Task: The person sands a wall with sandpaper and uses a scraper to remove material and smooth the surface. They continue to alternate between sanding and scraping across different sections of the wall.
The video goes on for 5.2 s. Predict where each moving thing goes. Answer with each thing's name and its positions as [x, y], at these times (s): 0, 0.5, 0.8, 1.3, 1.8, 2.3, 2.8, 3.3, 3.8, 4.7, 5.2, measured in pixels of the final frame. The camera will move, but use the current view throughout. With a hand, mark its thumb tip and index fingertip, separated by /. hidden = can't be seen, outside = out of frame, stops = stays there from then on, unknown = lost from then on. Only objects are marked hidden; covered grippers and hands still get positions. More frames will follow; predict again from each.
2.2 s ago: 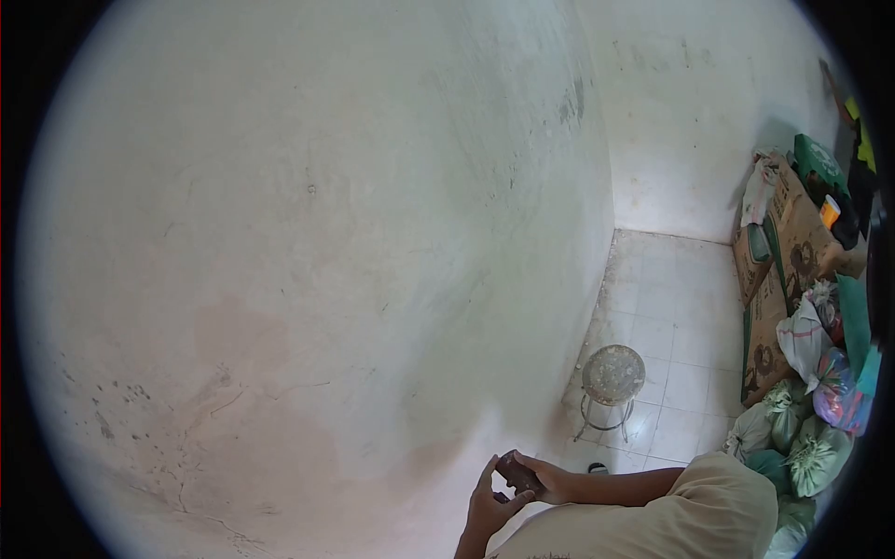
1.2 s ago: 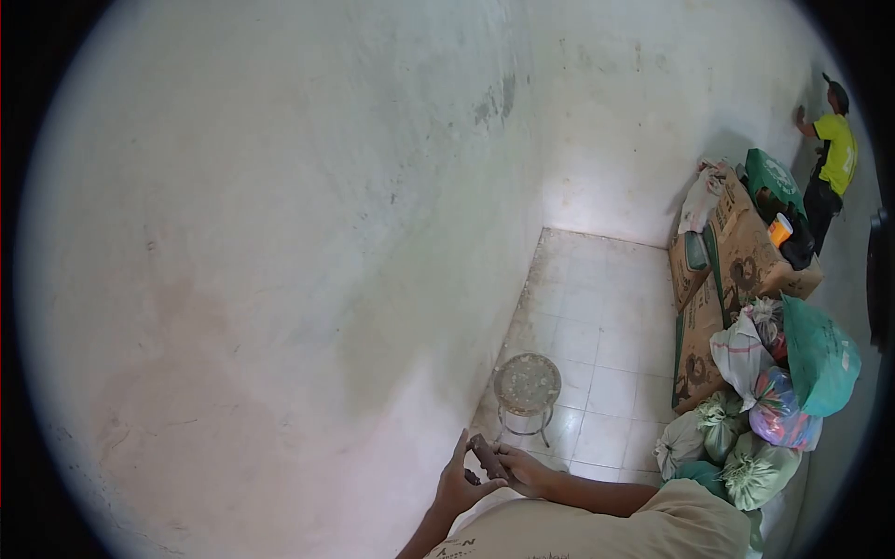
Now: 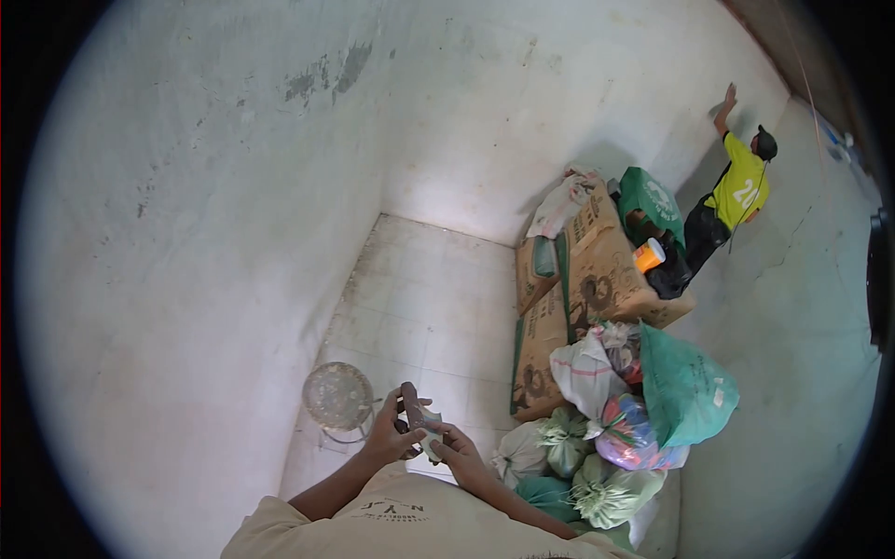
large folded brown sandpaper: [420, 415] [429, 330] [430, 281] [439, 229] [467, 192] [468, 165] [446, 134] [450, 105] [451, 85] [479, 35] [472, 28]
small worn brown sandpaper scraper: [403, 428] [418, 346] [426, 307] [436, 257] [472, 208] [452, 169] [438, 142] [427, 123] [424, 110] [406, 89] [411, 91]
left hand: [428, 432]/[411, 390] [434, 337]/[431, 325] [441, 293]/[438, 289] [452, 237]/[446, 235] [477, 193]/[473, 193] [475, 167]/[473, 168] [447, 133]/[443, 130] [432, 117]/[427, 116] [427, 106]/[423, 104] [413, 84]/[409, 83] [408, 85]/[405, 82]
right hand: [433, 443]/[427, 427] [441, 338]/[437, 319] [434, 287]/[428, 267] [454, 246]/[446, 224] [487, 203]/[476, 197] [475, 173]/[467, 168] [448, 140]/[445, 139] [452, 109]/[450, 109] [455, 89]/[454, 87] [477, 40]/[481, 35] [470, 33]/[474, 34]

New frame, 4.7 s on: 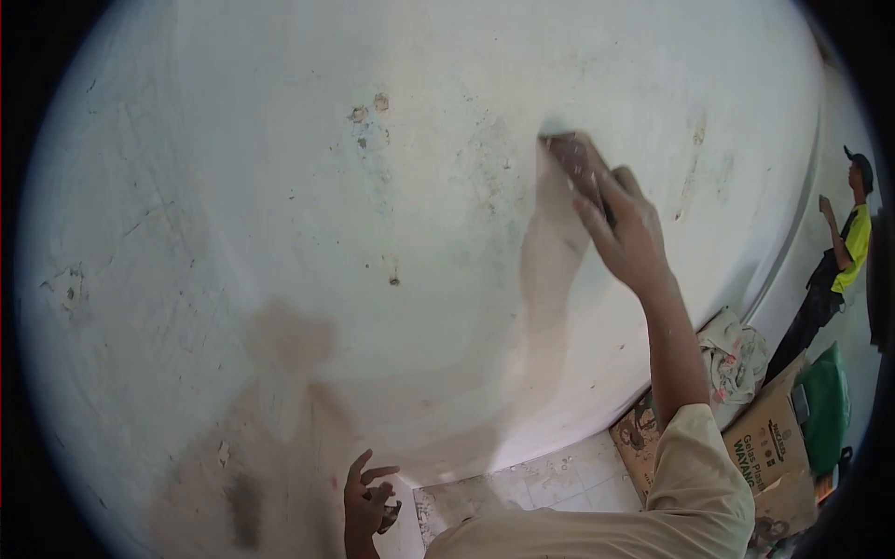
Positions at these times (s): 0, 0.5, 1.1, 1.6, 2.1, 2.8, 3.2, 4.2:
large folded brown sandpaper: [576, 165] [548, 133] [436, 469] [516, 419] [596, 391] [706, 258] [715, 216] [650, 254]
small worn brown sandpaper scraper: [386, 516] [406, 516] [430, 516] [489, 464] [567, 421] [557, 344] [558, 342] [566, 350]
left hand: [389, 481]/[367, 454] [375, 484]/[353, 455] [438, 486]/[436, 465] [506, 434]/[496, 417] [584, 404]/[581, 385] [568, 344]/[565, 336] [572, 336]/[566, 336] [568, 332]/[568, 334]
right hand: [587, 204]/[591, 165] [554, 179]/[581, 178] [462, 481]/[464, 469] [545, 433]/[546, 425] [609, 404]/[616, 395] [699, 275]/[710, 259] [712, 232]/[728, 202] [646, 293]/[654, 253]

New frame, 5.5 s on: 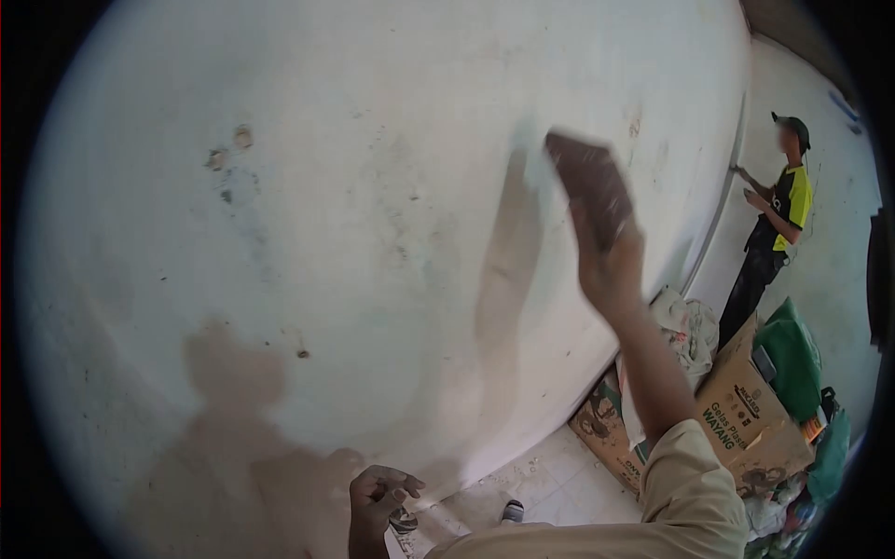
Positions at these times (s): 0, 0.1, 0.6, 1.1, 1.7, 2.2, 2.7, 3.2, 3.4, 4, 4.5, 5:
large folded brown sandpaper: [590, 184] [617, 93] [519, 55] [485, 352] [470, 440] [453, 474] [359, 449] [313, 315] [373, 365] [397, 402] [405, 403] [411, 459]
small worn brown sandpaper scraper: [403, 517] [392, 523] [379, 512] [423, 479] [489, 485] [501, 481] [569, 326] [584, 313] [579, 313] [579, 313] [576, 313] [542, 394]
left hand: [402, 489]/[399, 478] [392, 492]/[390, 481] [381, 480]/[379, 471] [420, 442]/[417, 444] [470, 444]/[464, 441] [457, 470]/[448, 468] [375, 439]/[349, 438] [362, 297]/[301, 279] [424, 342]/[366, 341] [431, 389]/[394, 387] [440, 389]/[403, 382] [445, 448]/[403, 443]
right hand: [576, 204]/[577, 168] [597, 124]/[601, 103] [501, 105]/[498, 71] [482, 357]/[478, 332] [472, 432]/[466, 435] [498, 477]/[474, 472] [579, 322]/[563, 314] [598, 302]/[582, 298] [594, 304]/[582, 300] [592, 306]/[583, 300] [591, 308]/[583, 302] [550, 387]/[537, 382]

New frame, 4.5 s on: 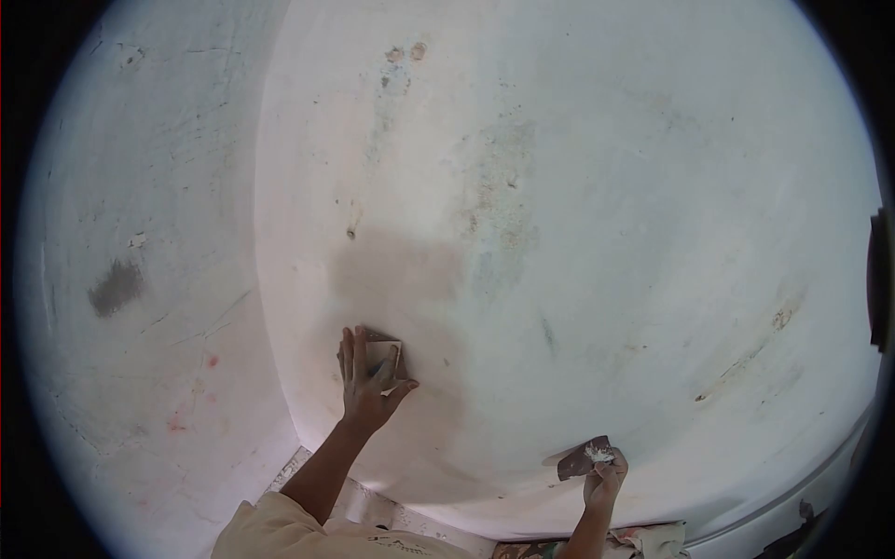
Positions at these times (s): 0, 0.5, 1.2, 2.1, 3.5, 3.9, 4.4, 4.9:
large folded brown sandpaper: [380, 361] [330, 390] [307, 443] [313, 422] [293, 243] [317, 280] [357, 349] [390, 522]
small worn brown sandpaper scraper: [585, 457] [478, 480] [333, 477] [342, 454] [496, 457] [522, 469] [520, 472] [416, 496]
left hand: [417, 385]/[395, 344] [358, 415]/[341, 375] [314, 460]/[321, 432] [323, 434]/[325, 413] [304, 257]/[298, 231] [338, 287]/[324, 255] [370, 364]/[362, 337] [383, 516]/[397, 502]
right hand: [600, 466]/[601, 454] [489, 482]/[487, 468] [310, 475]/[321, 474] [324, 453]/[333, 452] [499, 433]/[497, 441] [526, 447]/[522, 452] [523, 450]/[519, 458] [408, 478]/[409, 480]

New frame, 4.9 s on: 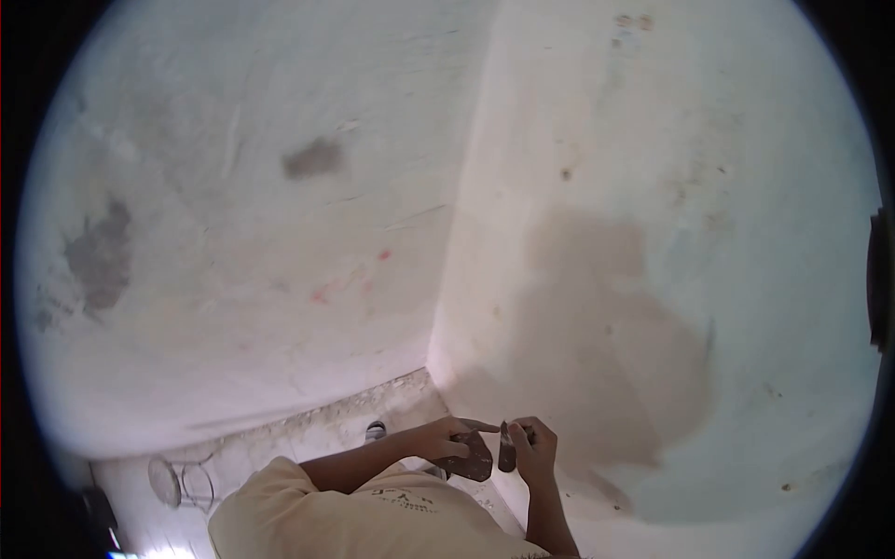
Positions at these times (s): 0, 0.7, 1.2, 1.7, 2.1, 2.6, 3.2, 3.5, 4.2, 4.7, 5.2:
large folded brown sandpaper: [468, 457] [276, 458] [179, 477] [143, 484] [137, 474] [141, 461] [128, 456] [114, 478] hidden hidden hidden
small worn brown sandpaper scraper: [508, 446] [284, 430] [192, 437] [58, 327] [70, 339] [76, 315] [74, 326] [63, 360] hidden hidden hidden
left hand: [467, 449]/[487, 443] [271, 462]/[281, 455] [178, 481]/[180, 472] [145, 491]/[141, 480] [139, 480]/[139, 474] [140, 467]/[141, 460] [123, 451]/[126, 448] [108, 472]/[110, 466] [139, 534]/[142, 534] [124, 515]/[127, 517] unknown
right hand: [512, 426]/[512, 429] [280, 443]/[285, 427] [185, 433]/[191, 429] [56, 321]/[48, 309] [68, 339]/[64, 334] [75, 322]/[73, 314] [72, 333]/[71, 318] [62, 366]/[62, 355] [142, 520]/[144, 518] [134, 497]/[137, 496] [110, 503]/[115, 502]

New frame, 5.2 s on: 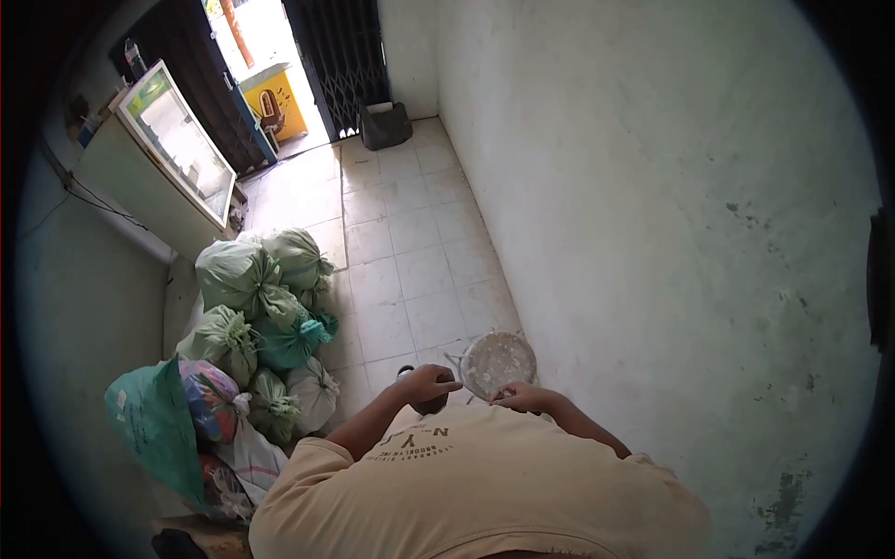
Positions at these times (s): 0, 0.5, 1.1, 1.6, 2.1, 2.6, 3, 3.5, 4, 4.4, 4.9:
large folded brown sandpaper: [432, 401] [331, 298] [335, 255] [383, 212] hidden hidden hidden hidden hidden hidden [411, 134]
small worn brown sandpaper scraper: hidden [390, 296] [370, 248] [454, 189] hidden hidden hidden hidden hidden hidden hidden
left hand: [459, 388]/[448, 388] [341, 283]/[332, 280] [340, 243]/[331, 239] [391, 200]/[396, 194] [446, 213]/[451, 219] [433, 170]/[435, 178] [423, 153]/[427, 160] [418, 117]/[428, 123] [422, 128]/[428, 136] [423, 141]/[428, 146] [423, 138]/[427, 141]
right hand: [494, 409]/[493, 406] [376, 302]/[386, 301] [359, 254]/[371, 254] [443, 193]/[450, 194] [471, 207]/[469, 212] [449, 181]/[447, 190] [435, 154]/[438, 164] [435, 149]/[439, 159] [434, 156]/[438, 166] [437, 159]/[438, 169] [448, 164]/[444, 170]

